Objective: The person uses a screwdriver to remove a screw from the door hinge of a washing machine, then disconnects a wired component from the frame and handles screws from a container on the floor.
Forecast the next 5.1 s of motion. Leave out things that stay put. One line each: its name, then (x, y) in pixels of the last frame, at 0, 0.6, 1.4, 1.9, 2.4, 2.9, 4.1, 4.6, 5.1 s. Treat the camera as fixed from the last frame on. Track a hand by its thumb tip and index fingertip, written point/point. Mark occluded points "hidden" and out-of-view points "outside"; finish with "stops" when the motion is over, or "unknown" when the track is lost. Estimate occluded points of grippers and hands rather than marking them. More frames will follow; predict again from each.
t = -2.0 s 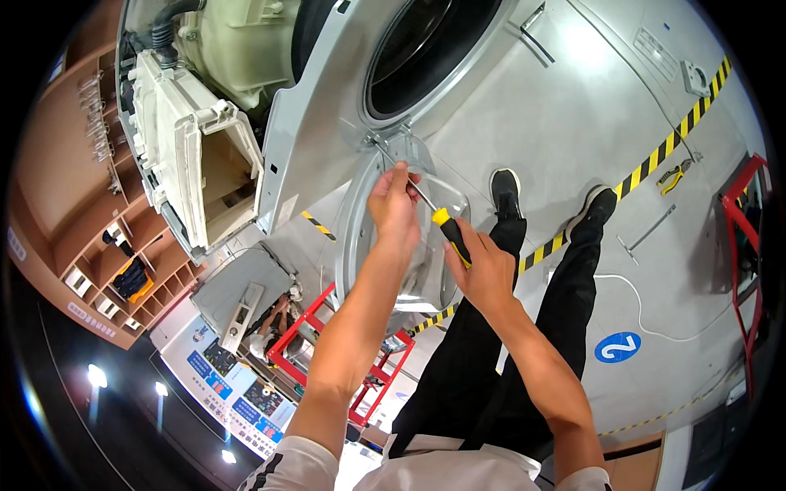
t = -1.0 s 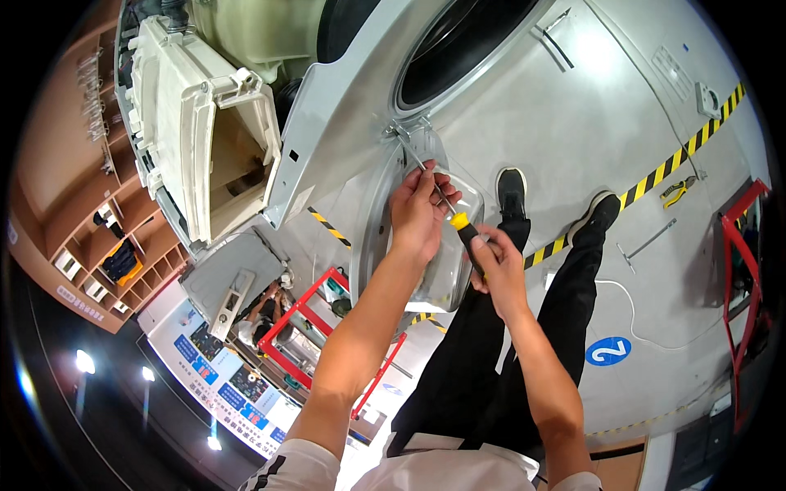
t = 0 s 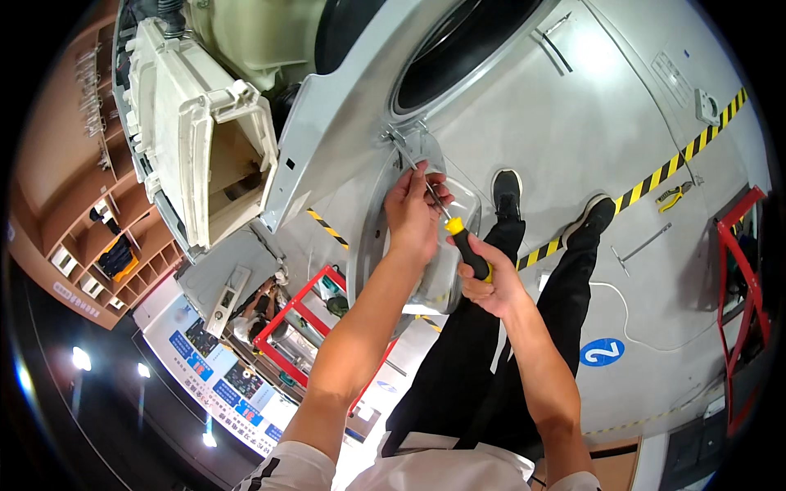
yellow and black screwdriver: (453, 226) (450, 232) (443, 231) (471, 225) (613, 290) (647, 307) (697, 284) (700, 292) (703, 294)
round glass washing machine door: (424, 254) (424, 254) (424, 254) (413, 245) (423, 238) (433, 239) (480, 237) (470, 242) (472, 245)
left hand: (420, 168)/(428, 162) (421, 175)/(426, 167) (422, 185)/(422, 174) (376, 261)/(348, 225) (375, 277)/(341, 249) (384, 268)/(348, 247) (454, 253)/(439, 250) (445, 256)/(431, 252) (445, 260)/(429, 251)
right hand: (478, 237)/(455, 240) (468, 238)/(448, 244) (441, 249)/(448, 234) (488, 238)/(476, 241) (618, 302)/(610, 300) (650, 316)/(641, 314) (699, 297)/(693, 288) (702, 305)/(695, 298) (706, 303)/(700, 297)

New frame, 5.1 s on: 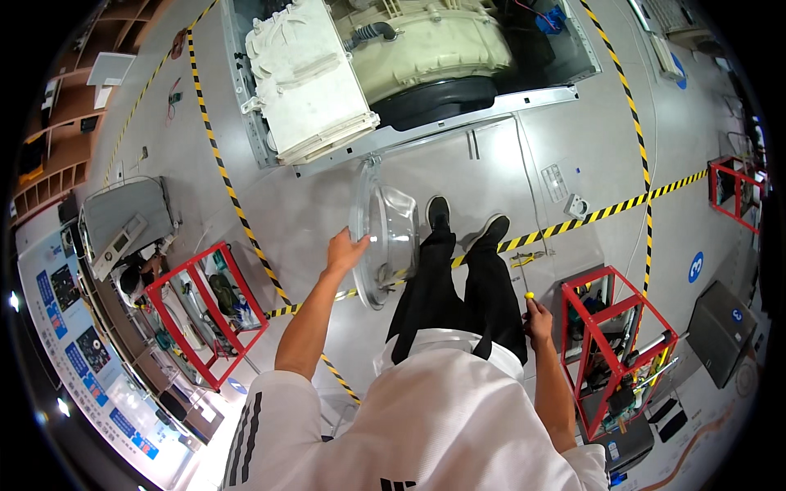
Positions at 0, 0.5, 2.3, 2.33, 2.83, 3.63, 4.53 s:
yellow and black screwdriver: (529, 296) (529, 291) (533, 293) (532, 293) (535, 291) (525, 291) (508, 291)
round glass washing machine door: (382, 236) (383, 235) (369, 231) (372, 233) (383, 236) (361, 229) (334, 218)
left hand: (368, 237)/(355, 231) (369, 236)/(357, 229) (356, 232)/(343, 223) (358, 232)/(345, 223) (368, 231)/(353, 228) (349, 233)/(334, 225) (307, 229)/(293, 220)
right hand: (530, 300)/(527, 299) (530, 294)/(528, 294) (534, 298)/(530, 298) (533, 297)/(530, 297) (535, 295)/(532, 293) (526, 295)/(522, 295) (510, 293)/(505, 294)

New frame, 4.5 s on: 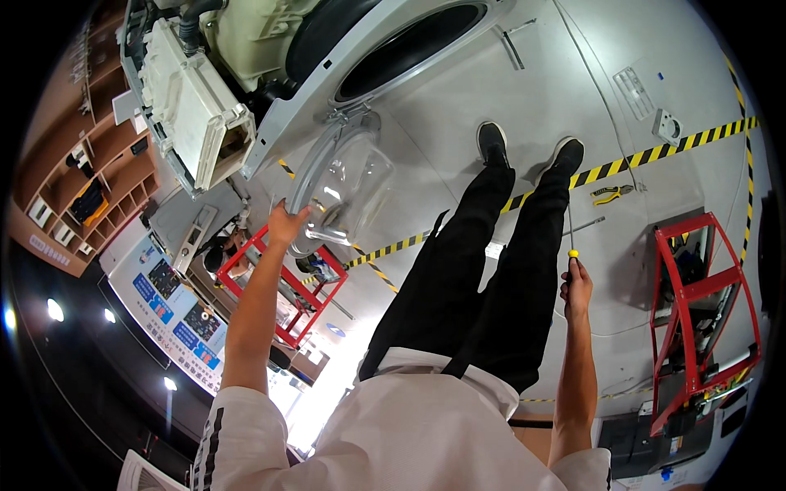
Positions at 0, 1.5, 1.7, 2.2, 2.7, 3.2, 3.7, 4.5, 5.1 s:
yellow and black screwdriver: (574, 254) (586, 225) (589, 222) (589, 234) (590, 235) (678, 116) (657, 95) (631, 110) (708, 149)
round glass washing machine door: (340, 187) (348, 190) (339, 185) (340, 185) (346, 184) (318, 196) stops
left hand: (309, 209)/(295, 202) (313, 218)/(301, 219) (304, 216)/(296, 215) (311, 214)/(302, 211) (321, 214)/(305, 203) (421, 215)/(405, 195) (497, 137)/(490, 121) outside unknown
right hand: (574, 260)/(570, 258) (595, 230)/(587, 232) (598, 229)/(591, 233) (593, 239)/(586, 238) (593, 239)/(589, 238) (688, 137)/(663, 131) (619, 104)/(632, 99) (600, 108)/(608, 112) (679, 138)/(684, 144)

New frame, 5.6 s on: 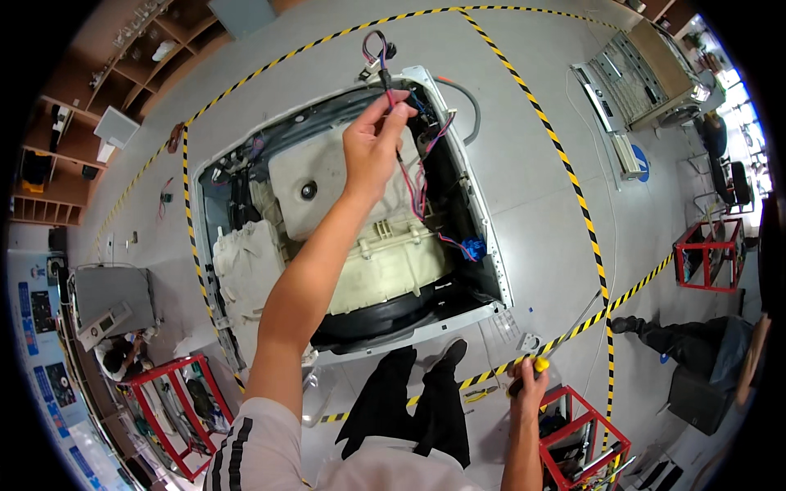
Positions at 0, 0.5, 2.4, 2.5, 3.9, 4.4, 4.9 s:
yellow and black screwdriver: (540, 365) (500, 231) (485, 408) (483, 406) hidden hidden hidden
black door lock with wires: (378, 61) (379, 182) (400, 381) (406, 381) (403, 359) (412, 385) (391, 365)
left hand: (403, 107)/(407, 95) (429, 271)/(435, 261) (396, 399)/(401, 366) (399, 402)/(404, 370) (415, 363)/(405, 351) (415, 382)/(408, 362) (420, 385)/(392, 370)
right hand: (526, 359)/(525, 364) (480, 230)/(465, 218) (482, 403)/(482, 405) (480, 401)/(483, 402) (499, 321)/(495, 314) (483, 360)/(474, 346) (414, 318)/(422, 300)

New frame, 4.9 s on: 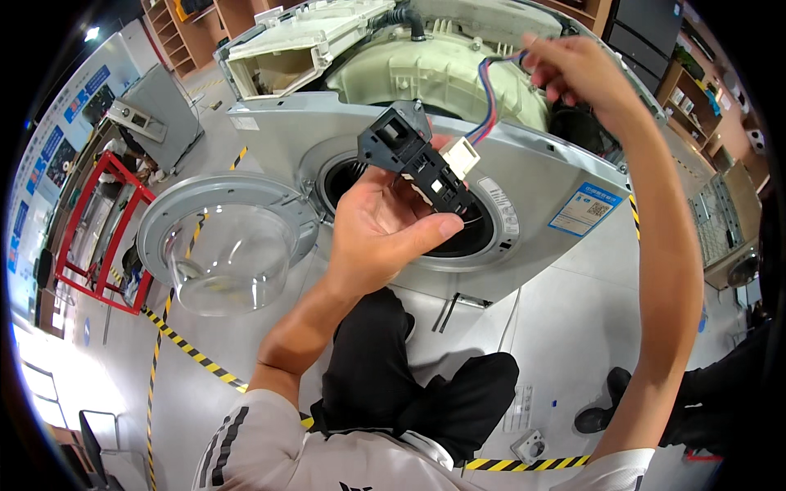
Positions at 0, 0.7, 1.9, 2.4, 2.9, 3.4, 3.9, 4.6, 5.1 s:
black door lock with wires: (418, 160) (479, 137) (511, 145) (431, 124) (451, 130) (503, 136) (533, 178) (524, 142) (508, 132)
left hand: (455, 222)/(425, 129) (479, 181)/(472, 111) (497, 189)/(474, 123) (451, 160)/(453, 103) (476, 159)/(486, 96) (527, 170)/(541, 126) (503, 167)/(514, 124) (519, 167)/(524, 134) (506, 146)/(529, 150)
right hand: (525, 45)/(535, 71) (505, 127)/(499, 120) (553, 123)/(525, 123) (584, 96)/(569, 102) (574, 107)/(561, 109) (543, 119)/(530, 119) (553, 148)/(541, 125) (561, 133)/(550, 120) (557, 131)/(547, 126)

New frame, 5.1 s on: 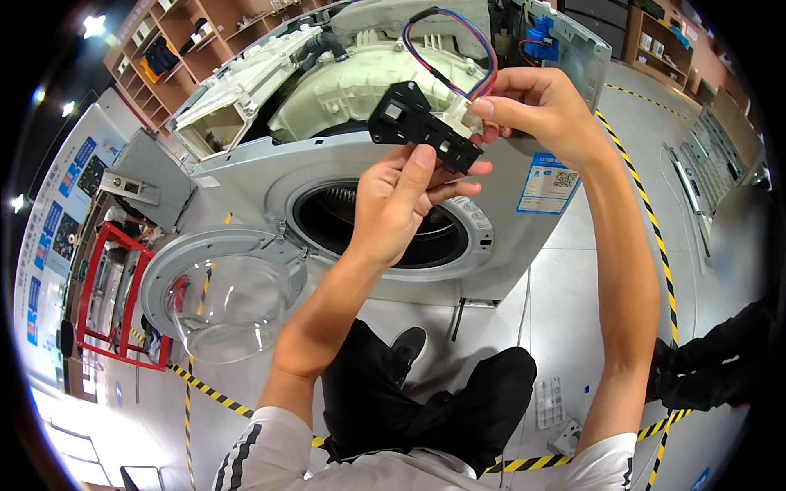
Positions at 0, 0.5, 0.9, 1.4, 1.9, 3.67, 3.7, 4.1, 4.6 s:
black door lock with wires: (425, 126) (436, 141) (438, 133) (440, 108) (445, 86) hidden hidden (432, 77) (433, 80)
left hand: (422, 143)/(459, 138) (439, 161)/(448, 139) (417, 143)/(403, 97) (416, 126)/(406, 78) (427, 102)/(419, 61) (409, 79)/(407, 42) (407, 77)/(407, 41) (400, 76)/(397, 47) (403, 78)/(410, 51)
right hand: (476, 107)/(472, 106) (478, 113)/(467, 106) (481, 108)/(470, 96) (472, 71)/(465, 60) (481, 65)/(478, 64) (484, 86)/(480, 78) (482, 85)/(479, 77) (476, 97)/(473, 79) (477, 96)/(470, 84)

